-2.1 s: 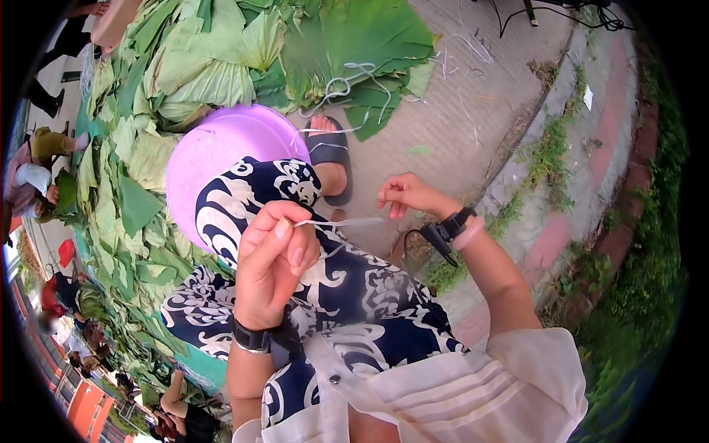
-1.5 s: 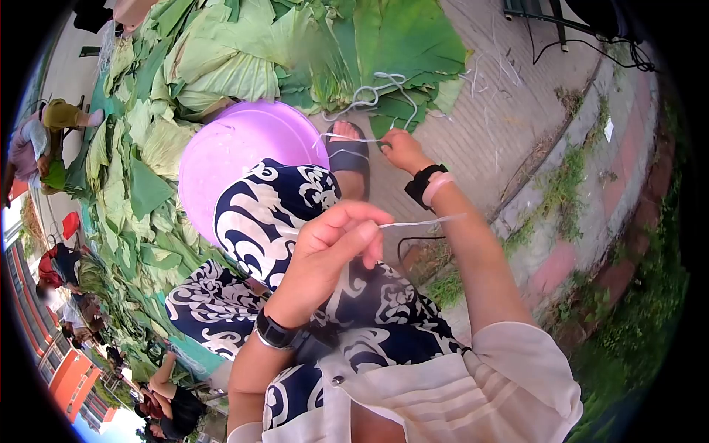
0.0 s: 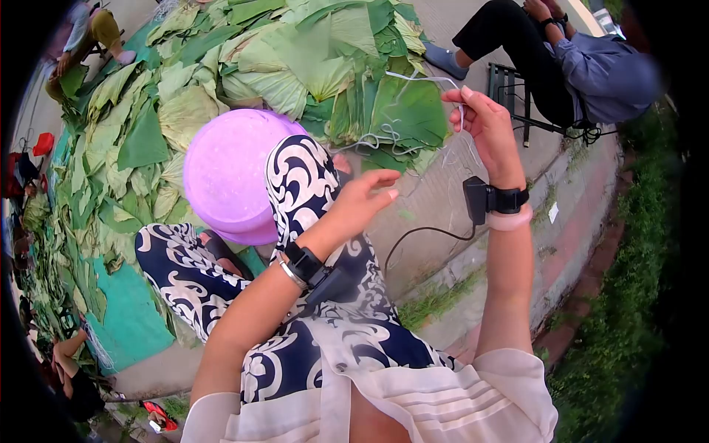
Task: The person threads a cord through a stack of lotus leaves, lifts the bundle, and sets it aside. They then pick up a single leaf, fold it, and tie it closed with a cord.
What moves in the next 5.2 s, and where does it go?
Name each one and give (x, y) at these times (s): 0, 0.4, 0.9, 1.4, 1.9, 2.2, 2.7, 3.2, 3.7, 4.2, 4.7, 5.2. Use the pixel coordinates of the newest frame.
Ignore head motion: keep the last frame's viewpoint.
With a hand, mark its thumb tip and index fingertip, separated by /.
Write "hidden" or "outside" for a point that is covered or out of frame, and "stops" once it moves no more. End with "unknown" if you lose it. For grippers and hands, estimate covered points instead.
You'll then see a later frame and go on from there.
long white plastic string: (456, 94) (389, 86) (215, 94) (225, 161) (240, 167) (240, 166) (242, 164) (227, 154) stops
grey cord: (382, 138) (382, 138) (382, 138) (382, 138) (382, 138) (382, 138) (382, 138) (382, 138) (382, 138) (382, 138) (370, 139) (367, 159)
left hand: (394, 197)/(399, 174) (375, 196)/(377, 168) (197, 192)/(218, 195) (267, 231)/(268, 236) (272, 242)/(266, 241) (249, 252)/(247, 252) (236, 260)/(231, 259) (231, 228)/(231, 228) (278, 124)/(273, 111) (311, 118)/(301, 92) (315, 113)/(306, 87) (311, 113)/(306, 89)
right hand: (469, 91)/(452, 95) (381, 50)/(352, 58) (171, 13)/(167, 21) (224, 171)/(232, 177) (245, 187)/(250, 185) (246, 180)/(249, 180) (245, 182)/(247, 182) (195, 140)/(202, 133) (369, 146)/(372, 149) (370, 128)/(377, 117) (375, 148)/(378, 147) (382, 208)/(384, 213)

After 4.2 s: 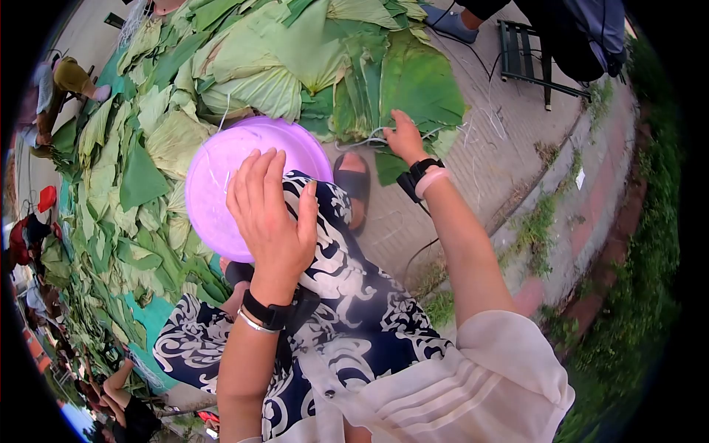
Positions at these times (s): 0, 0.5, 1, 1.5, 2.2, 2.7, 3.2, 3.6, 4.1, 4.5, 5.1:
grey cord: (377, 135) (388, 133) (387, 153) (386, 147) (379, 137) (409, 158) (602, 347) (500, 267) (559, 307) outside (474, 238)
stack of folded lotus leaves: (401, 86) (401, 86) (401, 86) (401, 86) (401, 86) (400, 102) (428, 135) (397, 202) (393, 203) (402, 220) (388, 200)
left hand: (309, 188)/(284, 155) (313, 177)/(291, 141) (308, 179)/(291, 145) (306, 179)/(293, 146) (297, 187)/(281, 163) (287, 205)/(269, 187) (439, 173)/(426, 137) (369, 162)/(384, 175) (367, 172)/(368, 170) (398, 204)/(394, 162) (380, 184)/(381, 180)
right hand: (387, 128)/(394, 111) (395, 146)/(398, 143) (410, 211)/(413, 215) (400, 180)/(402, 186) (390, 136)/(388, 144) (398, 84)/(400, 93) (611, 130)/(594, 133) (516, 163)/(499, 166) (592, 165)/(561, 160) (568, 204)/(526, 191) (482, 149)/(478, 133)

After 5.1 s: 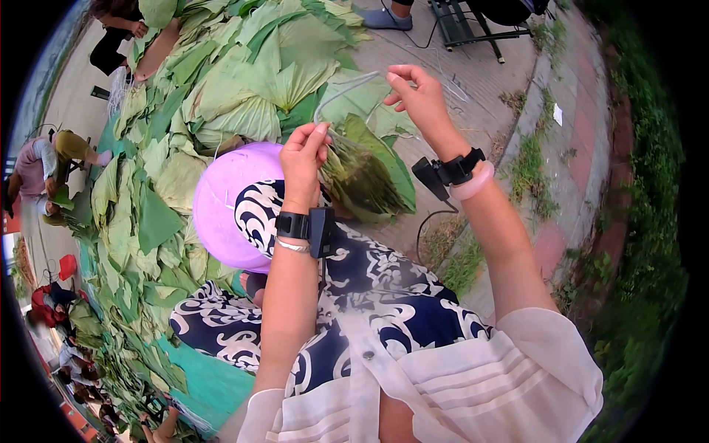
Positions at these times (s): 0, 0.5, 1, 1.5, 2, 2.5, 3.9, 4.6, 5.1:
grey cord: (341, 89) (340, 132) (351, 138) (324, 151) (323, 151) (328, 149) (329, 152) (233, 106) (59, 216)
stack of folded lotus leaves: (366, 172) (351, 177) (356, 175) (350, 170) (347, 168) (345, 162) (342, 156) (323, 109) (147, 156)
left hand: (323, 128)/(325, 127) (303, 131)/(300, 125) (327, 149)/(323, 147) (350, 184)/(346, 168) (344, 178)/(341, 175) (348, 183)/(342, 173) (347, 177)/(341, 177) (155, 93)/(169, 91) unknown
right hand: (389, 78)/(389, 72) (371, 156)/(373, 146) (376, 143)/(374, 141) (383, 139)/(381, 134) (375, 161)/(375, 158) (364, 171)/(367, 169) (372, 163)/(370, 166) (322, 11)/(316, 16) (132, 3)/(127, 15)

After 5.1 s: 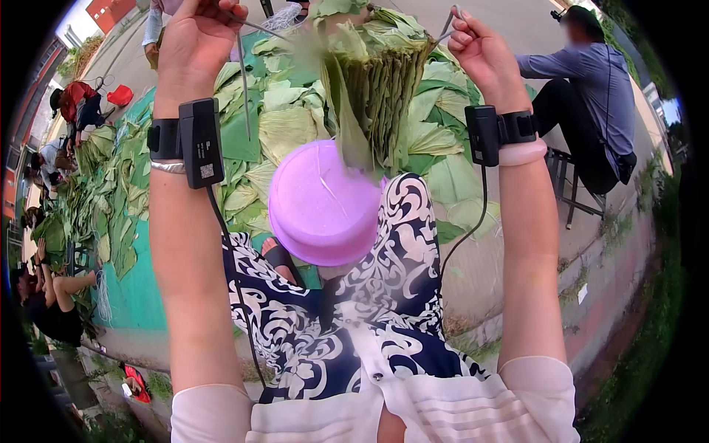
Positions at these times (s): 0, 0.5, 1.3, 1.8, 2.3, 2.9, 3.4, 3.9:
grey cord: (282, 39) (241, 159) (343, 112) (336, 117) stops
stack of folded lotus leaves: (374, 94) (311, 187) (313, 176) stops
left hand: outside (179, 123)/(190, 121) (275, 161)/(269, 150) (260, 159)/(254, 150) (257, 165)/(252, 151) (286, 158)/(266, 144) (274, 160)/(268, 149) (275, 159)/(269, 150)
right hand: (465, 14)/(451, 12) (369, 92)/(363, 96) stops

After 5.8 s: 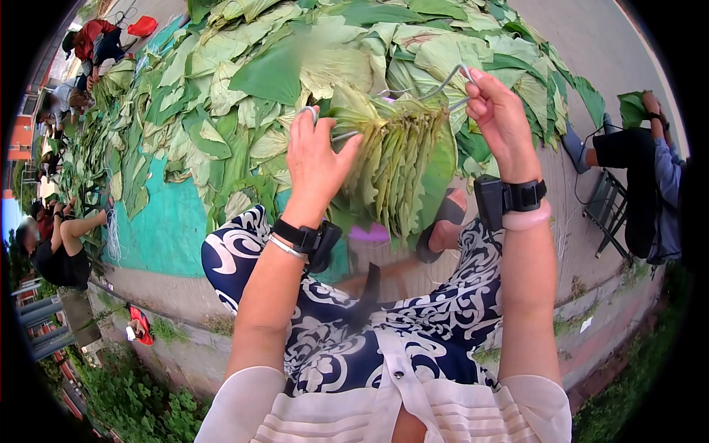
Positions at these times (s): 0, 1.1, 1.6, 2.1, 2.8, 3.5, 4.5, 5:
left hand: (355, 140)/(332, 122) (342, 141)/(344, 130) (363, 148)/(360, 126) (334, 137)/(336, 125) (314, 134)/(311, 125) (375, 143)/(379, 118) (364, 149)/(369, 124) (352, 137)/(349, 121)

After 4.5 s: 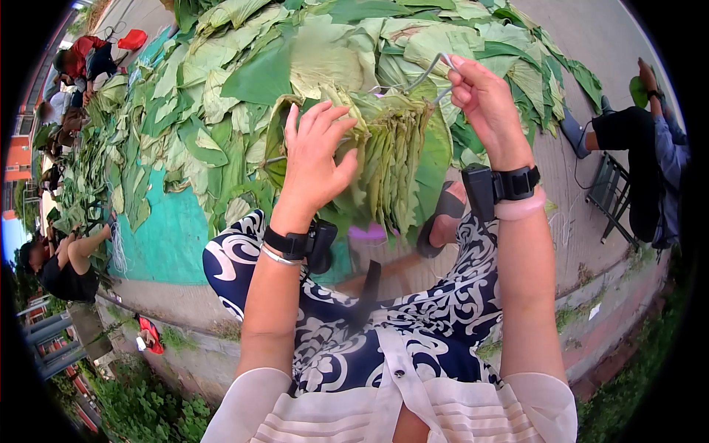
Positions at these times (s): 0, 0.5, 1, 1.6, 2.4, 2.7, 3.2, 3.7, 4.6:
left hand: (350, 149)/(353, 124) (337, 138)/(332, 123) (328, 142)/(337, 125) (371, 146)/(365, 121) (333, 141)/(339, 126) (330, 139)/(328, 126) (363, 138)/(359, 126) (346, 141)/(354, 121) (348, 135)/(349, 122)

